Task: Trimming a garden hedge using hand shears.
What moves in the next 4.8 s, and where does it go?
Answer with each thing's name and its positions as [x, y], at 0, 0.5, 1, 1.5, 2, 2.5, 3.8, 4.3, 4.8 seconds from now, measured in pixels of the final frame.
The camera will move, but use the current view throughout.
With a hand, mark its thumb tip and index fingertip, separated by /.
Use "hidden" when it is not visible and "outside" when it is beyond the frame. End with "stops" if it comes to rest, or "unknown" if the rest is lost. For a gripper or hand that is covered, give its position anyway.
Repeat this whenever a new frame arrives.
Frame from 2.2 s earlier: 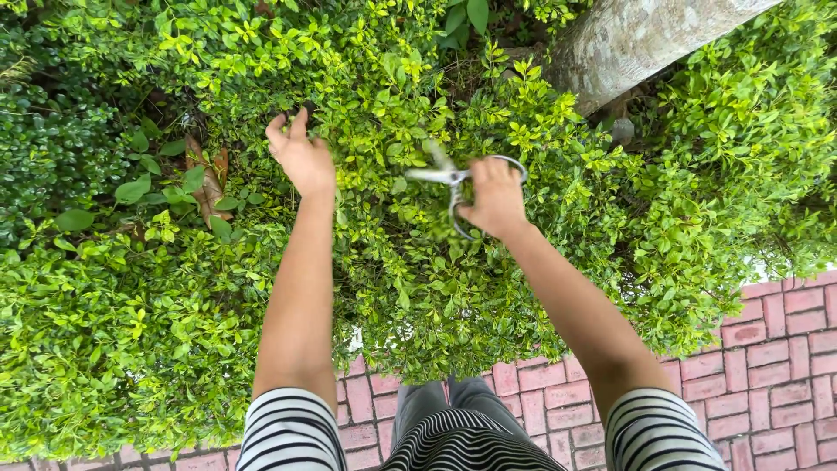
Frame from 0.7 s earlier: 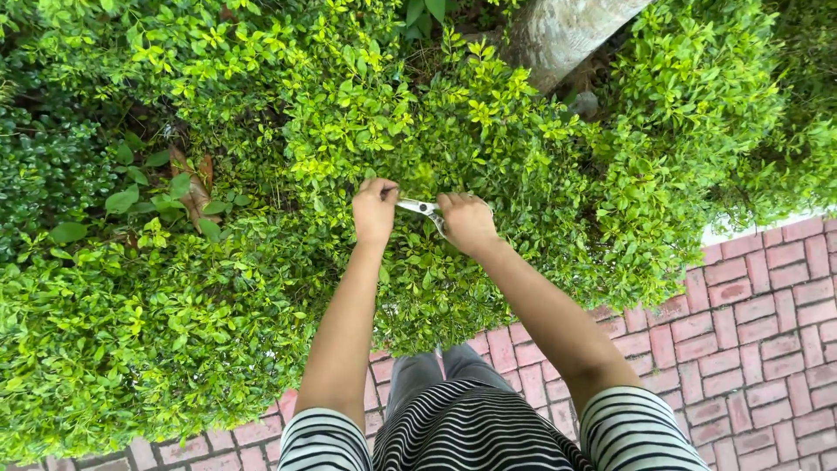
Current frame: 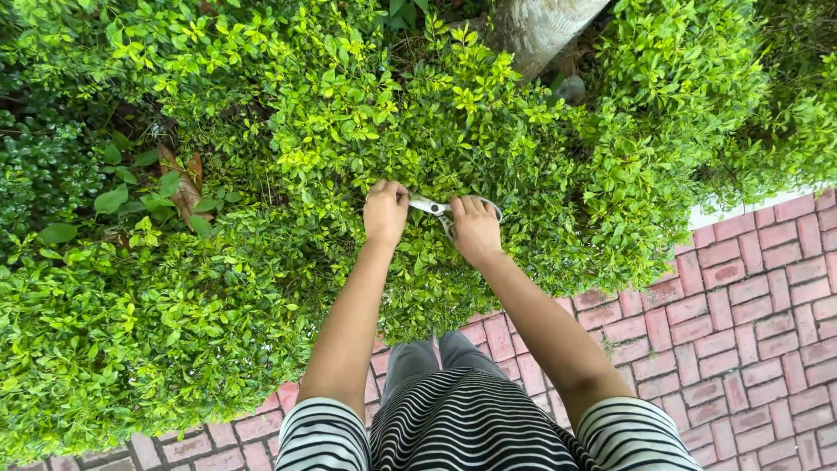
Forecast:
silver hand shears: [441, 209] [478, 235] [522, 276] [518, 293] [508, 302] [497, 306] [593, 290] [578, 303] [546, 281]
left hand: [404, 196]/[402, 195] [392, 249]/[390, 238] [368, 330]/[362, 324] [428, 302]/[454, 282] [425, 297]/[451, 286] [435, 285]/[454, 274] [480, 297]/[495, 288] [482, 274]/[503, 256] [481, 276]/[498, 259]
right hand: [454, 229]/[456, 204] [492, 255]/[493, 231] [523, 298]/[534, 269] [525, 317]/[530, 283] [518, 325]/[519, 292] [508, 326]/[508, 299] [590, 317]/[604, 287] [576, 328]/[590, 294] [560, 302]/[559, 272]

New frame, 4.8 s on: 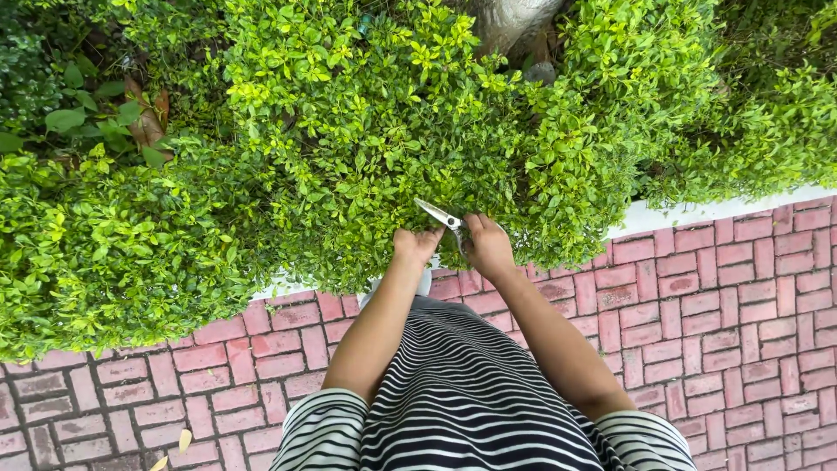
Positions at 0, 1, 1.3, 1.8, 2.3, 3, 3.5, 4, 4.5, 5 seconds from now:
silver hand shears: [455, 224] [473, 239] [465, 223] [461, 223] [447, 223] [430, 224] [416, 215] [415, 231] [405, 245] [392, 233]
left hand: [407, 223]/[427, 210] [399, 228]/[421, 215] [398, 230]/[420, 217] [403, 228]/[416, 214] [400, 232]/[416, 220] [410, 229]/[423, 218] [324, 235]/[326, 226] [341, 265]/[361, 258] [332, 230]/[354, 217] [332, 232]/[352, 221]
right hand: [466, 246]/[468, 216] [465, 260]/[480, 233] [468, 245]/[475, 220] [476, 246]/[471, 223] [463, 245]/[458, 217] [449, 239]/[443, 216] [423, 237]/[426, 209] [417, 257]/[425, 229] [407, 272]/[417, 236] [402, 252]/[402, 228]

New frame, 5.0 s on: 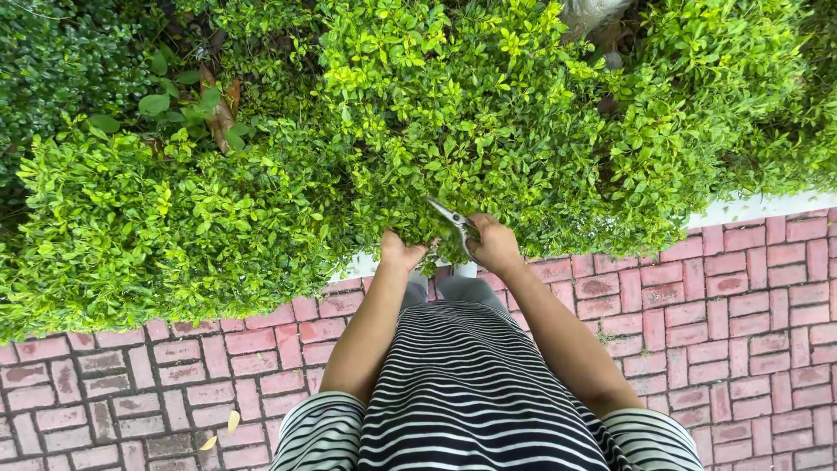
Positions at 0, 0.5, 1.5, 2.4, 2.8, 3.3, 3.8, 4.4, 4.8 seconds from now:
silver hand shears: [460, 222] [466, 236] [446, 236] [461, 223] [449, 243] [412, 242] [421, 231] [427, 200] [443, 197]
left hand: [394, 222]/[413, 211] [399, 217]/[415, 206] [403, 229]/[419, 218] [377, 263]/[394, 259] [376, 261]/[364, 242] [375, 238]/[376, 236] [379, 209]/[379, 203] [384, 190]/[379, 179] [398, 158]/[399, 148]
right hand: [470, 242]/[470, 218] [473, 263]/[475, 231] [454, 256]/[456, 226] [470, 245]/[472, 221] [460, 261]/[460, 231] [430, 250]/[420, 230] [438, 244]/[433, 227] [439, 206]/[435, 189] [449, 219]/[457, 195]

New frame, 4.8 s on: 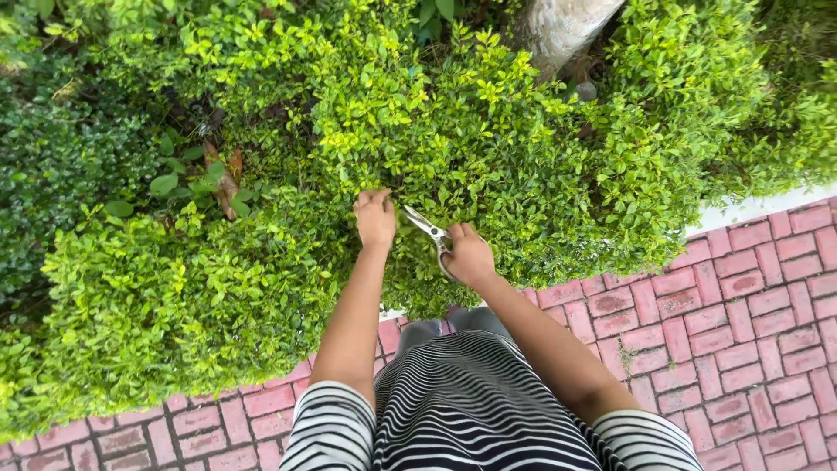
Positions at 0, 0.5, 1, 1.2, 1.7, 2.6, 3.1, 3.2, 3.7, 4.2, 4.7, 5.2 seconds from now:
silver hand shears: [437, 234] [424, 230] [430, 223] [470, 198] [466, 188] [536, 158] [517, 143] [514, 145] [570, 166] [571, 162] [559, 152] [570, 148]
left hand: [389, 202]/[389, 192] [386, 201]/[391, 200] [385, 184]/[387, 181] [409, 173]/[415, 164] [435, 161]/[435, 156] [480, 131]/[500, 113] [485, 136]/[484, 130] [485, 135]/[484, 129] [512, 133]/[518, 108] [541, 140]/[552, 138] [537, 121]/[544, 125] [502, 141]/[511, 136]
right hand: [445, 255]/[450, 231] [426, 248]/[436, 224] [443, 243]/[443, 222] [472, 223]/[482, 201] [471, 210]/[479, 189] [538, 182]/[551, 155] [525, 164]/[531, 138] [526, 164]/[527, 139] [572, 188]/[584, 163] [569, 187]/[587, 159] [570, 171]/[572, 150] [581, 169]/[579, 150]

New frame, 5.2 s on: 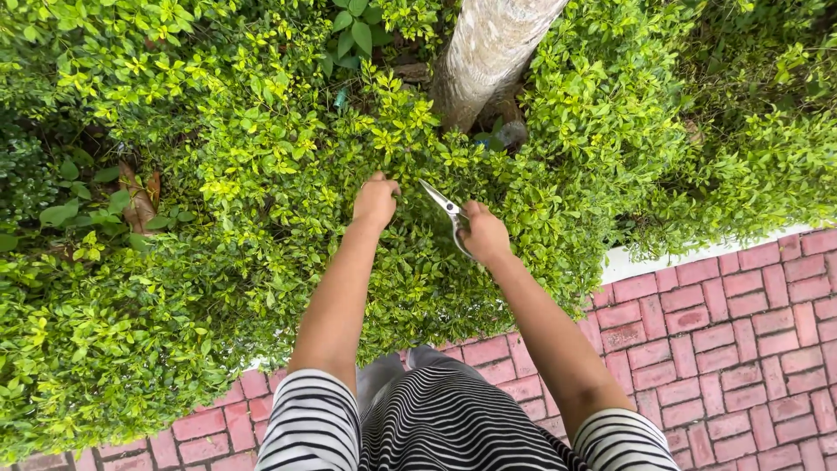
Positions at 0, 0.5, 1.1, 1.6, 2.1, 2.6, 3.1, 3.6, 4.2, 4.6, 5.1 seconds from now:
silver hand shears: [455, 212] [472, 261] [440, 274] [422, 284] [505, 202] [480, 173] [542, 174] [507, 184] [479, 157] [427, 127] [420, 131]
left hand: [387, 202]/[397, 197] [425, 248]/[435, 237] [399, 268]/[406, 260] [395, 270]/[397, 266] [436, 202]/[438, 198] [452, 164]/[455, 159] [467, 162]/[480, 145] [453, 171]/[453, 163] [393, 141]/[394, 137] [388, 138]/[391, 120] [381, 135]/[389, 131]
right hand: [465, 234]/[465, 214] [484, 284]/[485, 252] [454, 297]/[453, 266] [436, 303]/[434, 278] [510, 220]/[519, 191] [499, 189]/[494, 166] [534, 202]/[555, 179] [517, 206]/[522, 174] [483, 185]/[494, 150] [440, 154]/[439, 115] [440, 143]/[432, 120]

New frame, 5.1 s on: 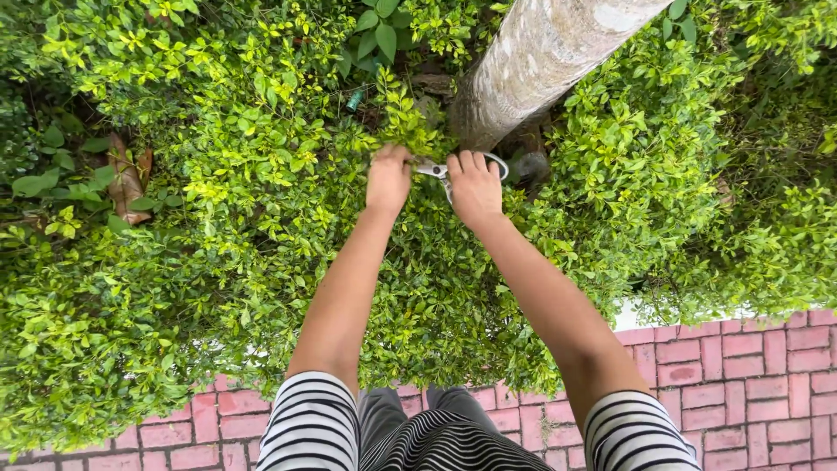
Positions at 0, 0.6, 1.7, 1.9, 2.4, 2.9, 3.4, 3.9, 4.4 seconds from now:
silver hand shears: [441, 171] [434, 191] [409, 191] [379, 176] [440, 211] [474, 221] [421, 205] [408, 209] [469, 177]
left hand: [398, 165]/[407, 162] [396, 182]/[393, 171] [352, 153]/[356, 144] [355, 159]/[361, 153] [398, 167]/[368, 103] [405, 175]/[394, 154] [392, 205]/[379, 190] [392, 205]/[390, 199] [382, 226]/[371, 217]
right hand: [460, 187]/[455, 163] [448, 217]/[450, 182] [413, 220]/[426, 181] [390, 202]/[395, 168] [446, 237]/[451, 212] [465, 248]/[489, 216] [431, 233]/[435, 198] [422, 236]/[422, 197] [466, 192]/[480, 169]

